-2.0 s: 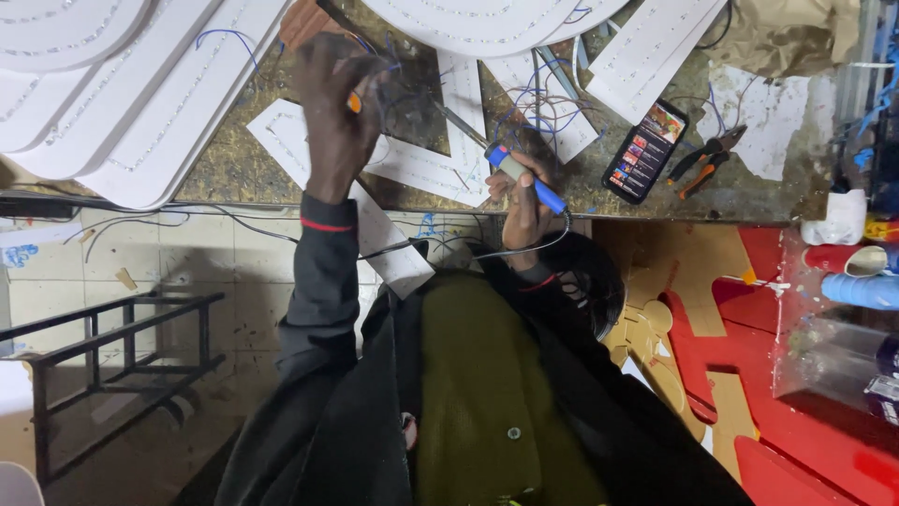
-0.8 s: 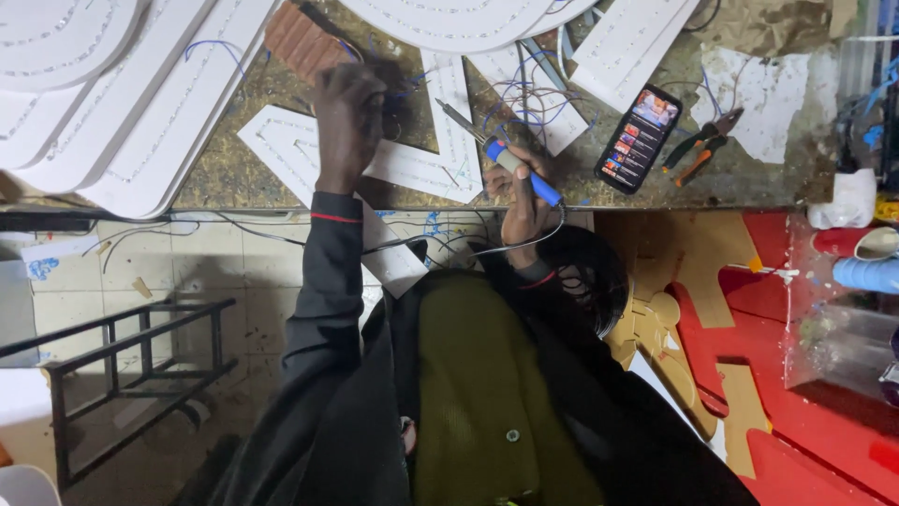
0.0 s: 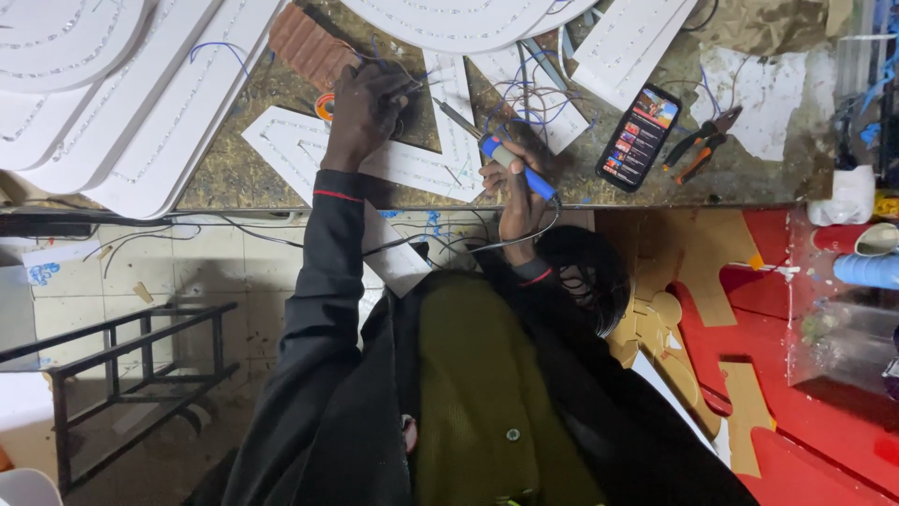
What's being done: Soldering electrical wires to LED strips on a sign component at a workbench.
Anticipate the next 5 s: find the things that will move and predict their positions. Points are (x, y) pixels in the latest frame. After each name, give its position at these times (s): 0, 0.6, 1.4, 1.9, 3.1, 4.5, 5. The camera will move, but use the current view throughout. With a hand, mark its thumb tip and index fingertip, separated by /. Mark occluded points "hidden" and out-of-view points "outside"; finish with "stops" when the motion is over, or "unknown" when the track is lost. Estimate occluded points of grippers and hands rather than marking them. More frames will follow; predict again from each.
blue-handled soldering iron: (493, 148) (482, 136) (474, 130) (469, 127) (515, 147) (598, 174) (604, 132)
short thin brown wire: hidden hidden hidden hidden hidden (537, 95) (513, 86)
left hand: (401, 97)/(409, 81) (394, 97)/(402, 70) (398, 99)/(406, 73) (400, 98)/(406, 77) (385, 95)/(392, 91) (515, 101)/(521, 91) (492, 74)/(492, 78)
right hand: (517, 162)/(504, 146) (507, 154)/(496, 132) (499, 150)/(488, 125) (489, 147)/(480, 123) (531, 175)/(530, 146) (594, 208)/(606, 178) (582, 172)/(593, 144)

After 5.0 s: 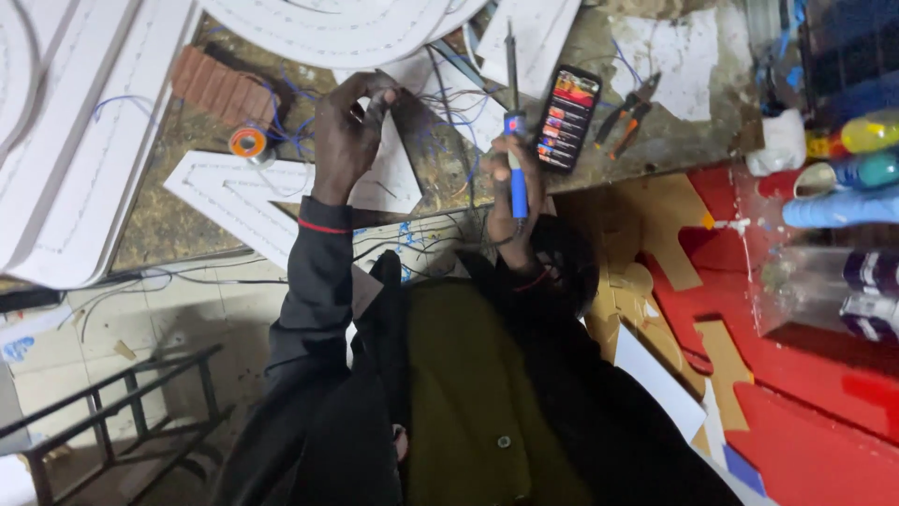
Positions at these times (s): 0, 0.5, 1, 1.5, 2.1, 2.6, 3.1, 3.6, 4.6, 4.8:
blue-handled soldering iron: (515, 128) (393, 86) (317, 125) (277, 139) (259, 139) (305, 141) (339, 140) (342, 155) (372, 167) (397, 186)
short thin brown wire: (419, 97) (349, 147) (297, 182) (236, 189) (224, 196) (272, 194) (303, 193) (315, 207) (295, 144) (311, 152)
left hand: (393, 89)/(397, 92) (327, 152)/(324, 145) (298, 186)/(292, 166) (225, 202)/(226, 198) (215, 207)/(220, 202) (254, 206)/(264, 203) (285, 207)/(299, 206) (293, 214)/(298, 222) (293, 153)/(290, 144) (300, 154)/(301, 149)
right hand: (502, 171)/(508, 142) (378, 132)/(384, 111) (312, 169)/(324, 156) (262, 188)/(275, 183) (245, 192)/(262, 190) (289, 194)/(303, 192) (323, 195)/(338, 194) (333, 204)/(337, 205) (390, 200)/(387, 159) (422, 205)/(412, 181)

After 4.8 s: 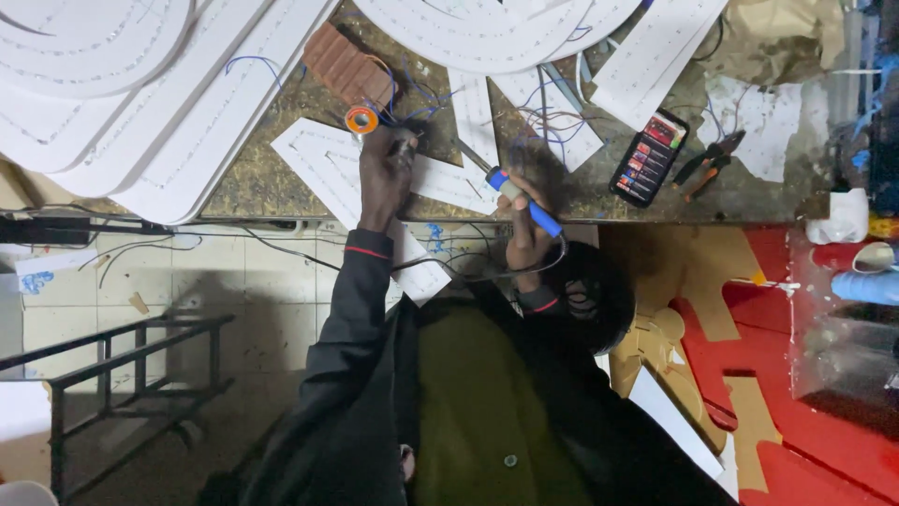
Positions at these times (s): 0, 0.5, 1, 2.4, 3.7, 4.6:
blue-handled soldering iron: (500, 181) (493, 184) (493, 184) (499, 181) (620, 199) (590, 173)
left hand: (410, 135)/(410, 131) (414, 136)/(412, 139) (415, 137)/(412, 129) (422, 139)/(417, 137) (538, 159)/(543, 148) (471, 172)/(474, 158)
right hand: (522, 203)/(513, 179) (514, 197)/(508, 180) (517, 199)/(507, 180) (525, 198)/(515, 178) (609, 238)/(633, 203) (592, 207)/(601, 186)

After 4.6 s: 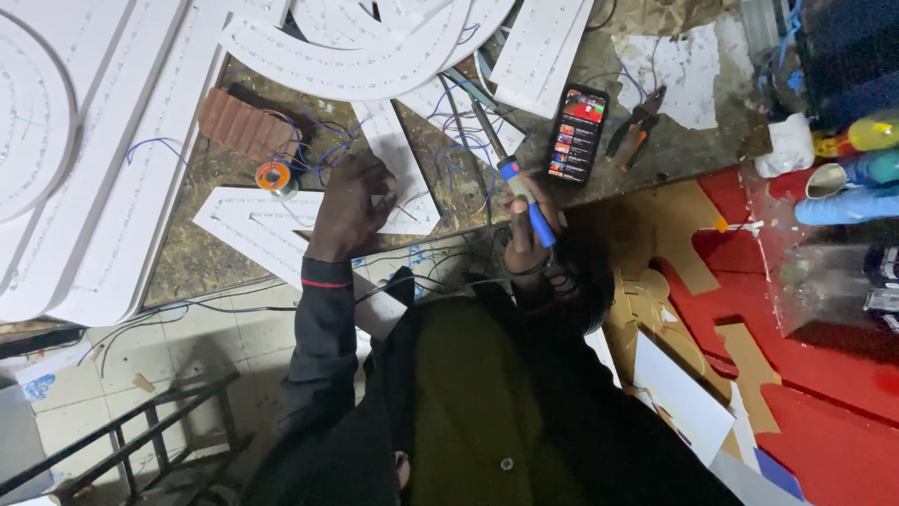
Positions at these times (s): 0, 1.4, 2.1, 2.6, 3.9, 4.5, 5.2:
blue-handled soldering iron: (510, 170) (513, 169) (496, 173) (454, 184) (414, 209) stops
short thin brown wire: hidden (438, 148) (361, 129) (337, 167) (333, 186) stops
left hand: (395, 198)/(395, 184) (429, 157)/(424, 149) (371, 140)/(366, 132) (331, 174)/(335, 172) (325, 183)/(329, 194) (327, 183)/(330, 190) (326, 185)/(332, 197)
right hand: (521, 204)/(525, 179) (523, 201)/(526, 177) (510, 202)/(511, 175) (473, 211)/(472, 183) (438, 227)/(428, 207) stops

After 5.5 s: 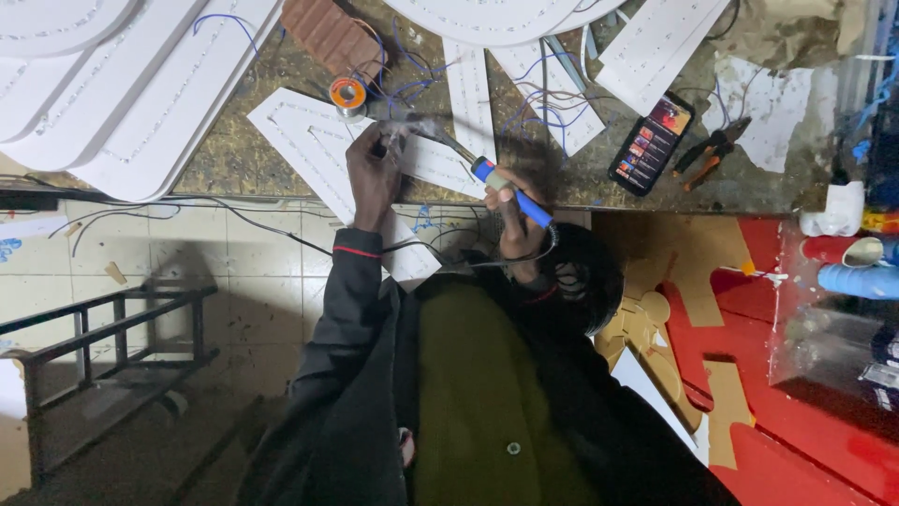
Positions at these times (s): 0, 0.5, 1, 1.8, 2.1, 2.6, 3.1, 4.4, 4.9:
blue-handled soldering iron: (486, 170) (519, 160) (552, 162) (627, 176) (632, 175) (590, 154) (533, 156) (485, 173) (483, 173)
short thin brown wire: (407, 125) (389, 88) hidden hidden hidden hidden hidden hidden hidden
short thin brown wire: hidden hidden hidden hidden (564, 93) (533, 68) (399, 50) (418, 128) (417, 128)
left hand: (401, 124)/(403, 136) (387, 88)/(387, 86) (426, 80)/(439, 54) (561, 108)/(567, 83) (545, 102)/(552, 89) (528, 36)/(527, 39) (377, 35)/(383, 35) (413, 128)/(417, 126) (412, 129)/(416, 125)
right hand: (506, 194)/(501, 172) (532, 188)/(530, 162) (560, 192)/(561, 165) (619, 211)/(629, 184) (617, 214)/(633, 187) (583, 195)/(592, 165) (542, 193)/(543, 162) (508, 195)/(499, 172) (505, 194)/(496, 173)

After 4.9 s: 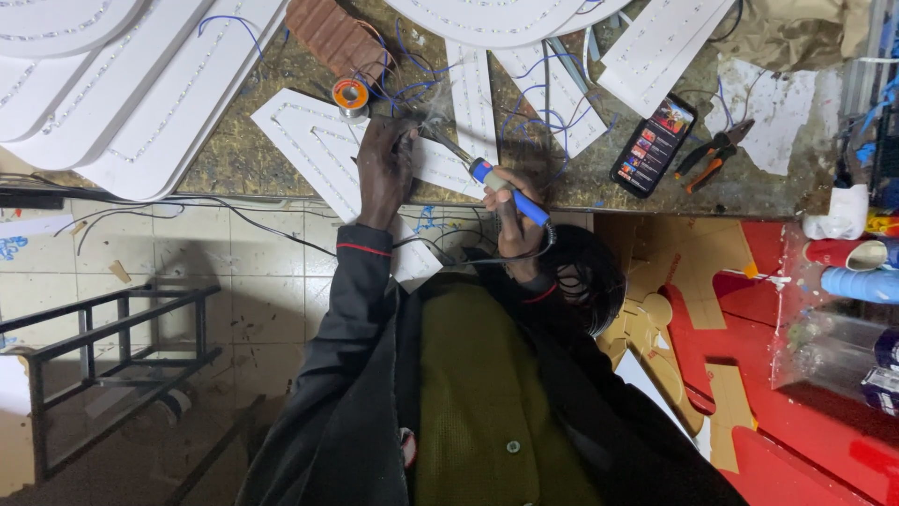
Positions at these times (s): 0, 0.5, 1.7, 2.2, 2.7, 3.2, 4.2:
blue-handled soldering iron: (483, 171) (483, 171) (488, 167) (496, 161) (503, 140) (529, 108) (623, 166)
short blue wire: (531, 115) (531, 115) (531, 115) (531, 115) hidden hidden (563, 123)
left hand: (412, 128)/(416, 123) (412, 126)/(416, 123) (410, 127)/(412, 130) (407, 111)/(406, 118) (423, 118)/(427, 114) (427, 115)/(428, 107) (552, 132)/(551, 117)
right hand: (505, 193)/(496, 171) (507, 193)/(498, 171) (509, 189)/(500, 168) (516, 187)/(512, 161) (509, 169)/(513, 138) (525, 139)/(530, 102) (620, 199)/(636, 176)

